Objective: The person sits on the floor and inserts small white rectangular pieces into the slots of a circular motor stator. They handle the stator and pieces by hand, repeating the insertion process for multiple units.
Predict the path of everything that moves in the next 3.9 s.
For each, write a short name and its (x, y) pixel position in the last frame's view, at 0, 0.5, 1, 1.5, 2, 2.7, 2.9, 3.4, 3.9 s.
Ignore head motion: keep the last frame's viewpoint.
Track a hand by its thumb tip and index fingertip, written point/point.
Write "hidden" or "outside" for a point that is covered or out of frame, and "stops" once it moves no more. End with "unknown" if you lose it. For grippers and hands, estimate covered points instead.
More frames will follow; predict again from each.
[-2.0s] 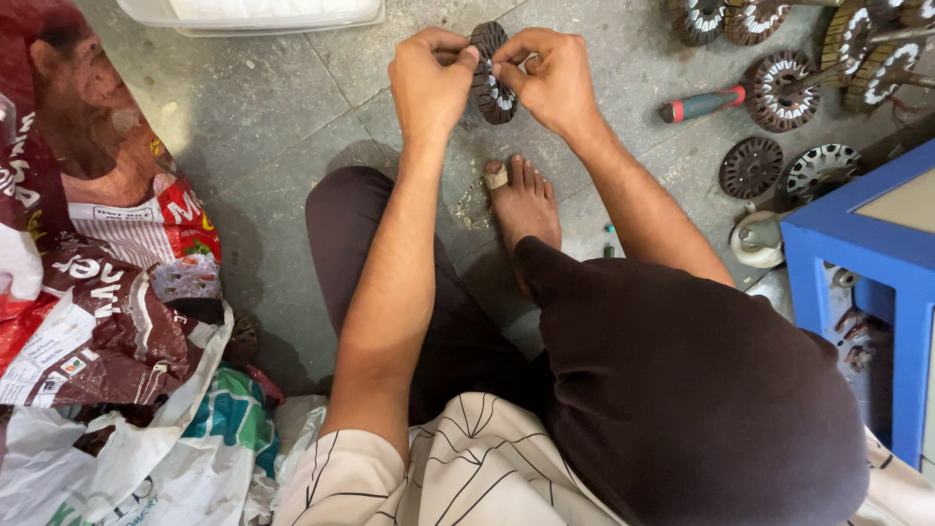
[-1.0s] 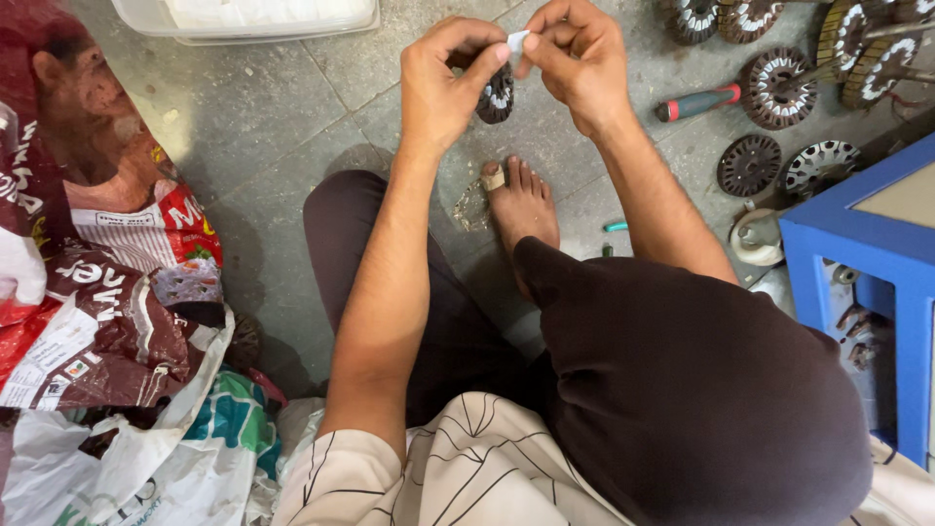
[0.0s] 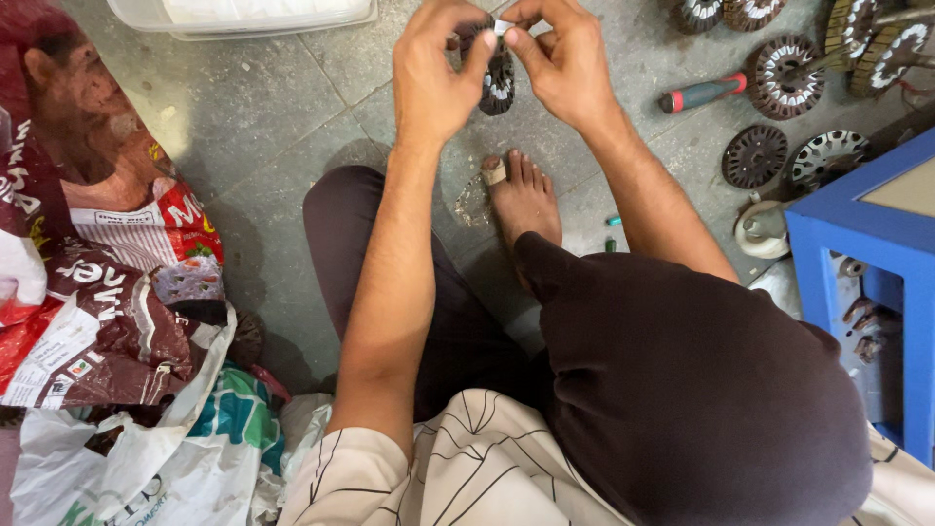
small white insulation piece: (503, 28) (488, 47) (490, 59) (491, 52) hidden hidden hidden hidden hidden
small white insulation piece: hidden hidden hidden hidden (536, 63) (496, 33) (501, 48) (519, 38) (501, 29)
left hand: (488, 36)/(478, 22) (472, 53)/(468, 49) (465, 41)/(461, 30) (466, 41)/(465, 34) (522, 60)/(521, 40) (483, 20)/(488, 16) (493, 33)/(495, 27) (509, 41)/(504, 35) (492, 46)/(489, 32)
right hand: (510, 32)/(510, 20) (497, 51)/(497, 38) (499, 57)/(493, 52) (502, 52)/(504, 40) outside/(500, 5) (514, 50)/(520, 14) (516, 46)/(518, 32) (523, 28)/(530, 28) (511, 38)/(507, 21)

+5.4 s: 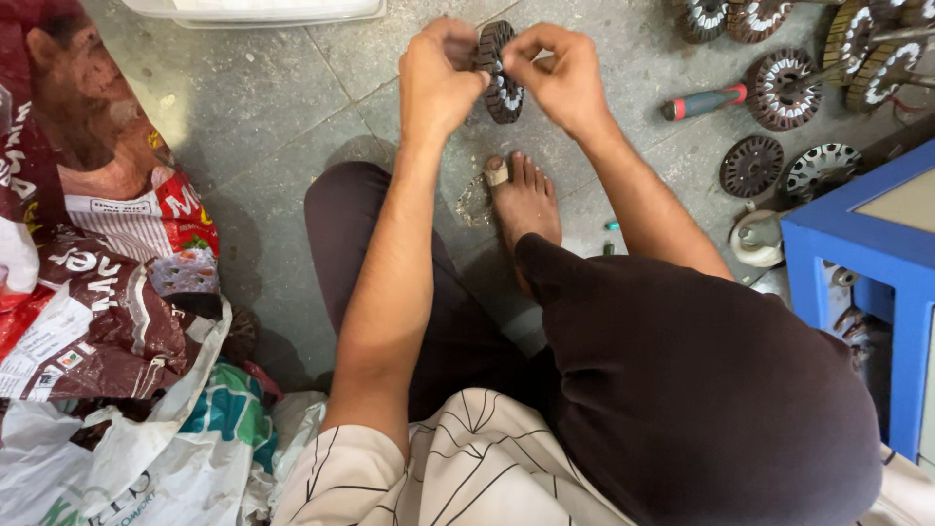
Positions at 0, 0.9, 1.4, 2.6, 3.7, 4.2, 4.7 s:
small white insulation piece: hidden (531, 34) (523, 28) (530, 36) (500, 56) (502, 66) (501, 66)
left hand: (485, 71)/(476, 36) (525, 44)/(515, 38) (518, 32)/(515, 23) (517, 35)/(511, 29) (488, 43)/(479, 49) (489, 53)/(475, 47) (491, 52)/(477, 43)
right hand: (503, 57)/(503, 52) (558, 22)/(543, 28) (540, 22)/(539, 24) (540, 33)/(542, 25) (513, 55)/(515, 48) (507, 72)/(508, 53) (506, 54)/(506, 47)

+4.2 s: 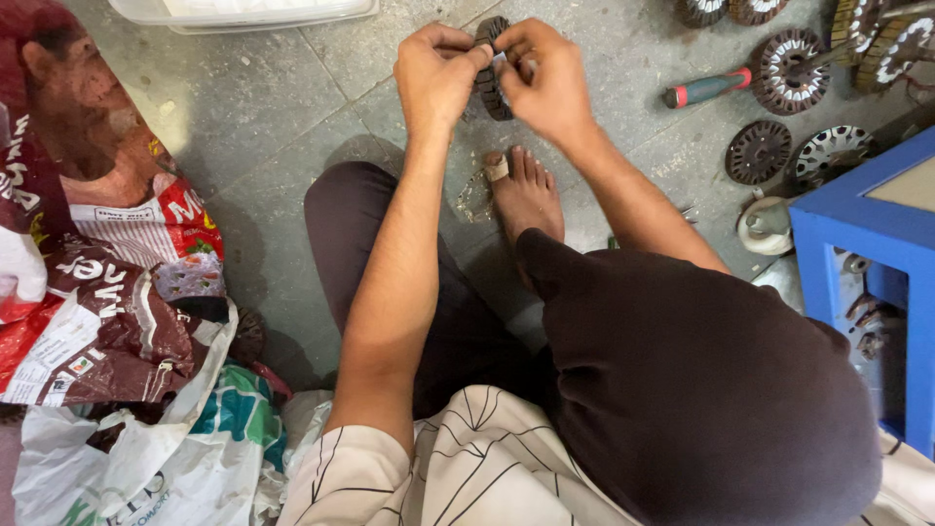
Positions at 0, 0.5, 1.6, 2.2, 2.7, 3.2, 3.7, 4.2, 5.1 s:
small white insulation piece: hidden hidden (531, 43) (510, 49) (506, 39) (502, 51) (504, 43) hidden hidden
left hand: (484, 47)/(470, 42) (486, 45)/(471, 37) (525, 45)/(516, 42) (503, 52)/(496, 46) (495, 44)/(484, 27) (482, 45)/(478, 41) (482, 38)/(469, 25) (484, 45)/(472, 18) (500, 24)/(501, 14)
right hand: (503, 65)/(504, 46) (501, 47)/(500, 40) (541, 28)/(553, 24) (516, 46)/(518, 35) (513, 45)/(516, 31) (513, 48)/(508, 40) (518, 62)/(517, 19) (511, 21)/(510, 25) (533, 44)/(536, 25)

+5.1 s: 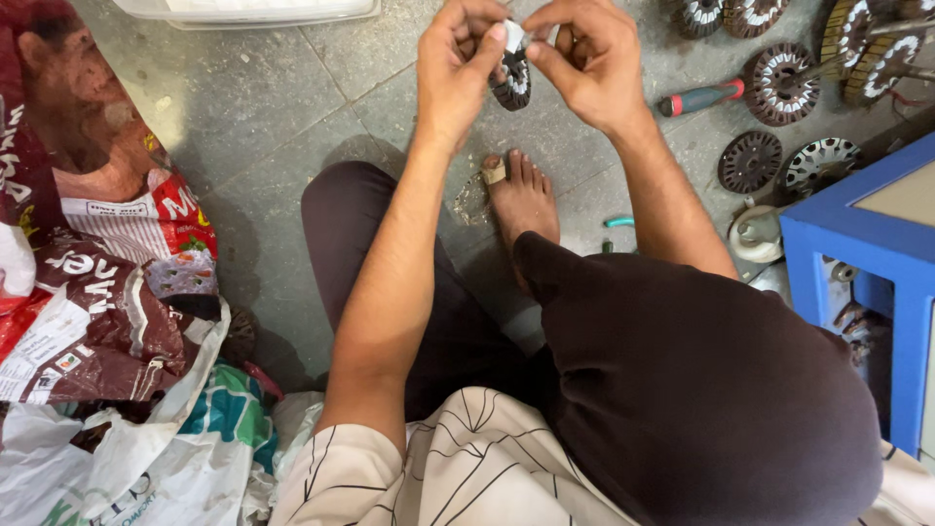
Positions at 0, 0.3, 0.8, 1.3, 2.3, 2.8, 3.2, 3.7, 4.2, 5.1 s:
small white insulation piece: (513, 35) (516, 58) (515, 25) (525, 28) (517, 25) (507, 57) (504, 53) (506, 58) (502, 62) hidden
left hand: (501, 29)/(503, 19) (510, 41)/(523, 40) (504, 24)/(504, 25) (515, 39)/(507, 21) (494, 41)/(490, 20) (493, 54)/(483, 27) (494, 58)/(482, 34) (491, 62)/(480, 36) (493, 65)/(482, 39) (535, 63)/(531, 54)
right hand: (534, 50)/(537, 31) (529, 51)/(535, 46) (525, 61)/(536, 32) (537, 23)/(544, 25) (526, 33)/(527, 18) (517, 57)/(518, 49) (518, 48)/(519, 45) (513, 58)/(510, 43) (513, 63)/(518, 57) outside/(523, 16)

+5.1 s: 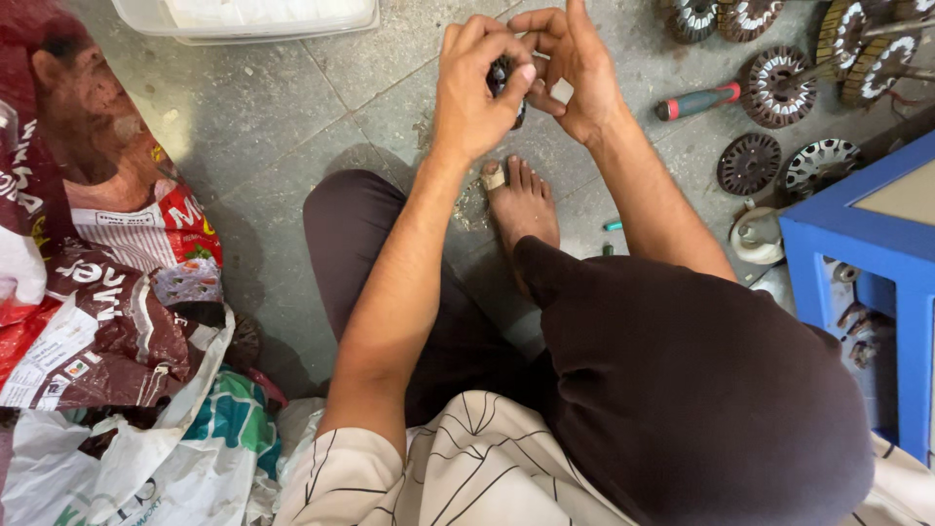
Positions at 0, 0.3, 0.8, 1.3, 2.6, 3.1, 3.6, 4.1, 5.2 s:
small white insulation piece: (561, 91) (554, 99) (553, 93) (512, 57) (513, 52) (504, 58) (503, 66) (503, 73) hidden
left hand: (530, 71)/(526, 62) (545, 91)/(543, 82) (544, 88)/(542, 79) (501, 51)/(499, 39) (508, 58)/(500, 58) (497, 43)/(490, 53) (492, 57)/(482, 60) (491, 59)/(480, 57) (545, 104)/(543, 93)
right hand: outside/(518, 25) (578, 2)/(510, 32) outside/(516, 28) (521, 57)/(525, 49) (517, 59)/(515, 39) (514, 62)/(516, 51) (511, 78)/(508, 71) (513, 75)/(517, 67) (591, 4)/(522, 13)

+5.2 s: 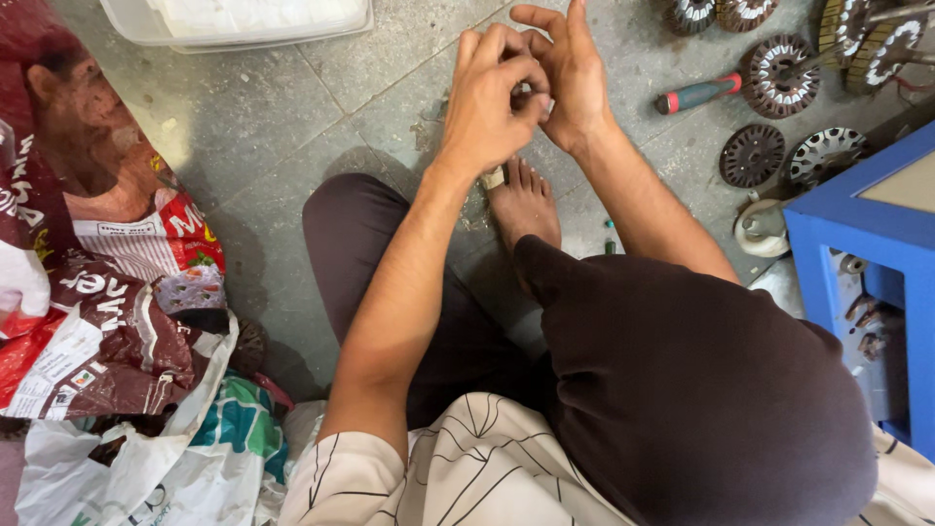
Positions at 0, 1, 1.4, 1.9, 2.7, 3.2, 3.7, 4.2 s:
dark slotted motor stator: (516, 92) (492, 122) (493, 122) (494, 121) (493, 121) (493, 98) stops
small white insulation piece: (549, 107) (508, 71) (520, 49) (518, 66) (524, 61) (493, 85) (491, 89) (489, 92)
left hand: (542, 102)/(539, 91) (504, 52)/(504, 28) (509, 51)/(502, 47) (508, 64)/(502, 59) (489, 129)/(473, 97) (482, 69)/(466, 77) stops
right hand: outside/(517, 10) (524, 73)/(530, 62) (527, 55)/(536, 45) (519, 62)/(531, 56) (532, 66)/(533, 50) (502, 89)/(504, 75) (495, 91)/(497, 78) (499, 93)/(500, 84)

